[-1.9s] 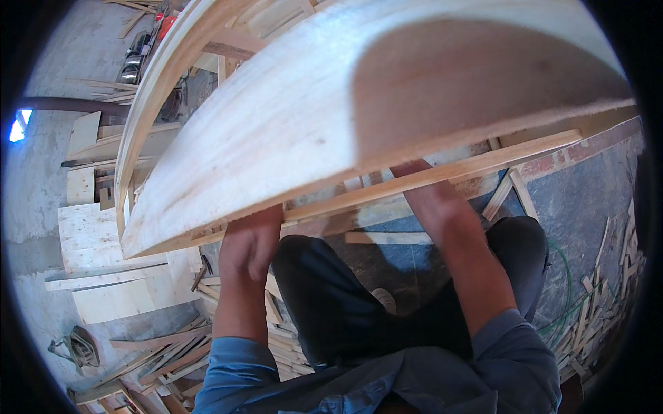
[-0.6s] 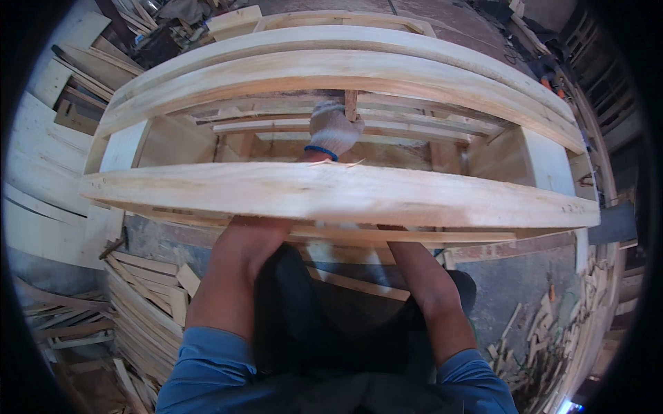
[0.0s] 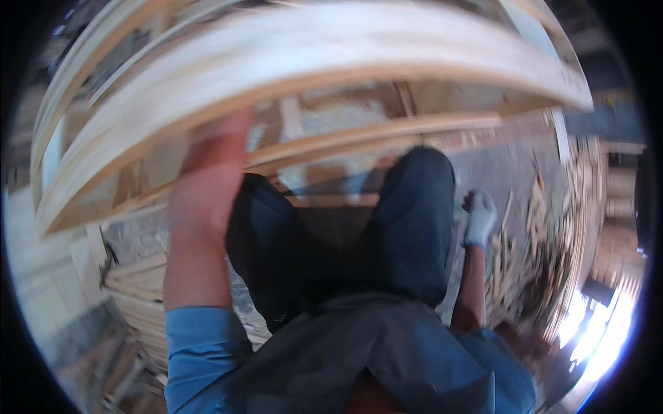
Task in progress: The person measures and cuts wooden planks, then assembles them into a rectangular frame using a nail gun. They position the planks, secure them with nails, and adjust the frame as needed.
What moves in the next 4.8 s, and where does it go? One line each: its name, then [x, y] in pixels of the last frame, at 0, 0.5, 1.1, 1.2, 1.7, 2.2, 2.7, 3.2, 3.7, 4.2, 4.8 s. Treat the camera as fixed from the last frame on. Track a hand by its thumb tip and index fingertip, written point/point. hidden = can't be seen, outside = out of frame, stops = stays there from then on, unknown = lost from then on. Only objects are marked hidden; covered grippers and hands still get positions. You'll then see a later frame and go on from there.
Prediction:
red pneumatic nail gun: hidden [433, 243] [438, 243] [443, 237] [404, 159] [347, 91] [344, 83] stops
short wooden strut: [274, 23] [267, 26] [265, 14] [262, 15] outside [236, 2] outside stops
left hand: [295, 25]/[280, 25] [278, 26]/[261, 24] [289, 21]/[274, 21] [284, 22]/[267, 22] [276, 19]/[258, 17] [272, 18]/[260, 17] [272, 19]/[261, 16] [274, 19]/[264, 15] [273, 18]/[260, 15] [272, 19]/[257, 14] [278, 17]/[265, 12]
right hand: [471, 197]/[466, 196] [414, 248]/[425, 247] [426, 248]/[444, 243] [432, 245]/[444, 239] [403, 174]/[396, 174] [352, 89]/[344, 90] [346, 76]/[342, 82] [346, 73]/[345, 79] stops

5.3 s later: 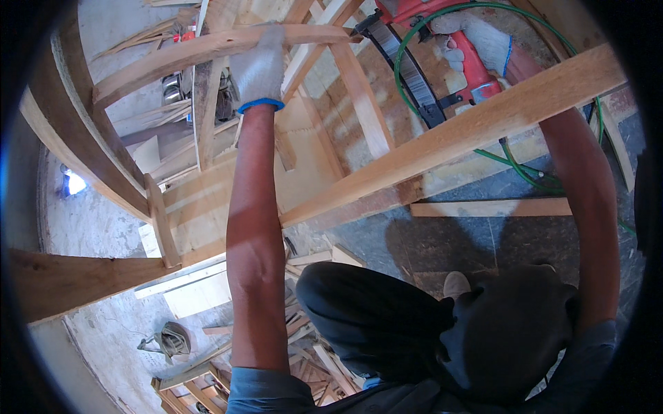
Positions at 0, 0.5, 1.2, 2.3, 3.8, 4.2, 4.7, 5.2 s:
red pneumatic nail gun: [437, 43] [438, 44] [569, 136] hidden [48, 303] stops
short wooden strut: [226, 42] [230, 40] [235, 42] [141, 117] [155, 112] [141, 116] [146, 112] [148, 110]
left hand: [279, 26]/[273, 25] [278, 25]/[274, 25] [282, 31]/[275, 30] [240, 24]/[257, 31] [262, 4]/[261, 4] outside outside outside
right hand: [429, 22]/[439, 30] [424, 22]/[435, 30] [561, 149]/[568, 157] unknown

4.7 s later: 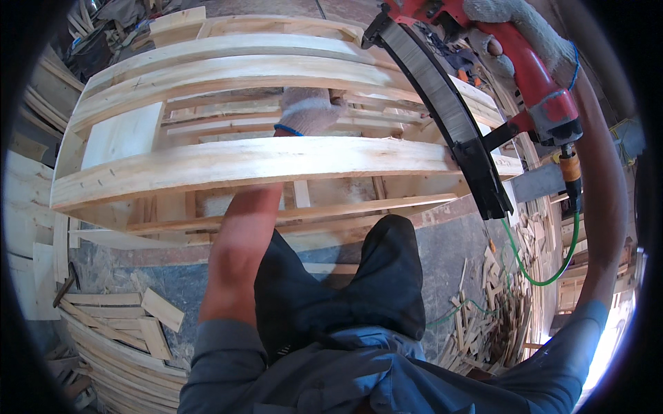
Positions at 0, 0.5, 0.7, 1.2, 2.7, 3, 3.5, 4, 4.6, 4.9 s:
red pneumatic nail gun: [487, 70] [488, 70] [492, 67] [546, 113] [418, 305] stops
large wooden frame with plywood sides: [295, 137] [295, 137] [295, 137] [295, 137] [306, 154] [318, 149] [331, 111] [339, 125] [351, 164] [353, 134]
short wooden strut: [337, 95] [332, 92] [333, 91] [313, 86] [323, 90] stops
long wooden slat: [334, 269] [334, 269] [334, 269] [334, 269] [334, 269] [334, 269] [334, 269] [334, 269] [300, 268] [308, 261]
left hand: [344, 98]/[326, 90] [339, 96]/[319, 86] [340, 95]/[320, 85] [320, 91]/[301, 75] [245, 178]/[236, 168] [256, 215]/[249, 200] [232, 111]/[230, 117] [297, 147]/[299, 136] [325, 274]/[322, 269] [321, 263]/[319, 257]
right hand: [478, 2]/[475, 22] outside/[476, 14] [489, 3]/[486, 18] [570, 114]/[556, 117] [428, 206]/[435, 193] [390, 201]/[399, 186] [374, 131]/[375, 135] [369, 127]/[368, 132] [376, 120]/[376, 129] [378, 127]/[378, 132]

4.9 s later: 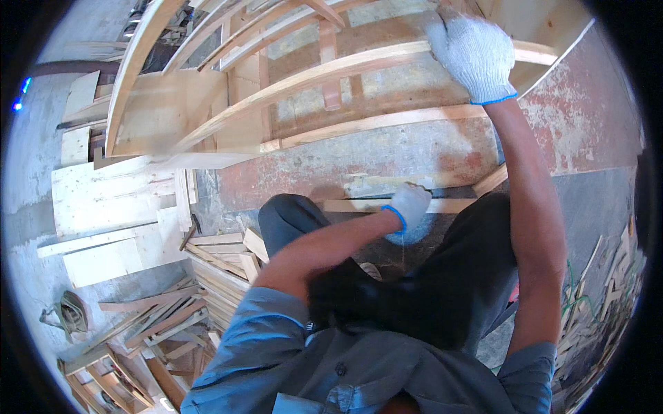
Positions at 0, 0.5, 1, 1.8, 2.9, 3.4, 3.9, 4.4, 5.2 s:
large wooden frame with plywood sides: [321, 52] [317, 57] [307, 51] [304, 47] [304, 97] stops
long wooden slat: [399, 206] [345, 143] [128, 176] [172, 88] [346, 81] [344, 89] [350, 97] [350, 103] [324, 27]
left hand: [420, 208]/[419, 200] [309, 172]/[303, 146] [190, 172]/[159, 139] [178, 99]/[165, 73] [308, 5]/[307, 24] [296, 5]/[302, 17] [316, 17]/[297, 2] [313, 7]/outside [324, 25]/[314, 17]
right hand: [429, 19]/[443, 27] [429, 19]/[446, 27] [439, 20]/[451, 28] [440, 25]/[448, 29] [398, 91]/[408, 69] [347, 91]/[369, 77] [353, 74]/[370, 66] [355, 73]/[366, 62] [353, 83]/[364, 77]

